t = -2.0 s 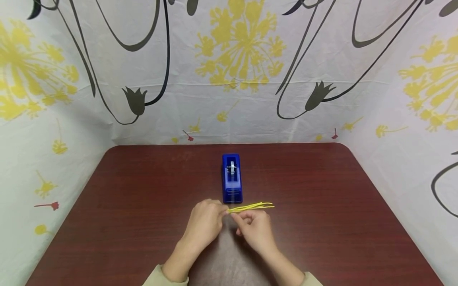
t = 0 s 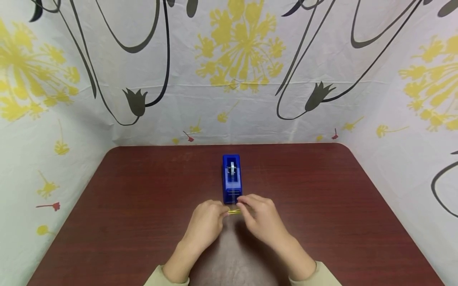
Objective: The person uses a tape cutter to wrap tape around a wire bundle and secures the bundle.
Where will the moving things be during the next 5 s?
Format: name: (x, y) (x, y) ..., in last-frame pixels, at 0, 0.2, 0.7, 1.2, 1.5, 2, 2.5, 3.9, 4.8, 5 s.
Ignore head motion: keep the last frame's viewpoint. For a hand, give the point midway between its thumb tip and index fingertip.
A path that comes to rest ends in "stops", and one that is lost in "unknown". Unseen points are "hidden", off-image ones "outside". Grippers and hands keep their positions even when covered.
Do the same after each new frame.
right hand: (241, 203) (242, 209) (242, 214) (241, 213) (242, 212) (241, 212) (241, 211) stops

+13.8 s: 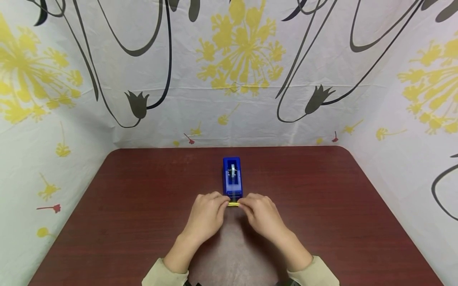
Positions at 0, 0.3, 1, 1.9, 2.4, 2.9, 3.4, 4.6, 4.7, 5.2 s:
yellow wire bundle: (233, 204) (234, 204) (234, 204) (234, 208) (233, 211) (234, 215) stops
left hand: (233, 202) (233, 203) (232, 204) (231, 207) (230, 211) (232, 216) (231, 220) (234, 220) stops
right hand: (243, 205) (243, 205) (243, 205) (243, 209) (242, 212) (242, 215) stops

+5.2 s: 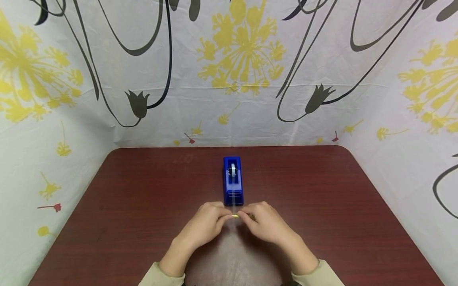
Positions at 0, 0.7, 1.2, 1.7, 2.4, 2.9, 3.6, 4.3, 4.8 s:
yellow wire bundle: (235, 216) (235, 213) (234, 212) (235, 211) (236, 209) (234, 208) stops
left hand: (237, 217) (237, 215) (236, 213) (236, 211) (236, 209) (236, 208) stops
right hand: (242, 217) (242, 216) (242, 214) (242, 213) (243, 212) (243, 207) stops

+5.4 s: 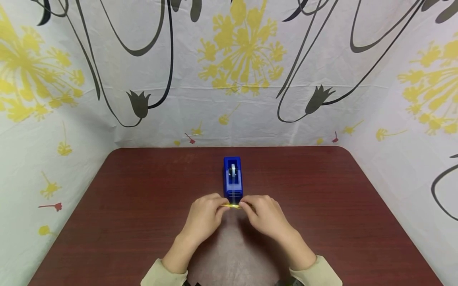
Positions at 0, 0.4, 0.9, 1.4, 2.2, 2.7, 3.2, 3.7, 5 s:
yellow wire bundle: (233, 206) (233, 205) (234, 206) (234, 205) (234, 204) (235, 204) (234, 204) (233, 204) (234, 215)
left hand: (233, 207) (234, 207) (232, 205) (233, 205) (233, 202) (233, 204) (233, 204) (233, 204) (234, 218)
right hand: (244, 205) (244, 206) (244, 207) (243, 206) (244, 205) (244, 206) (243, 206) (244, 205) (244, 217)

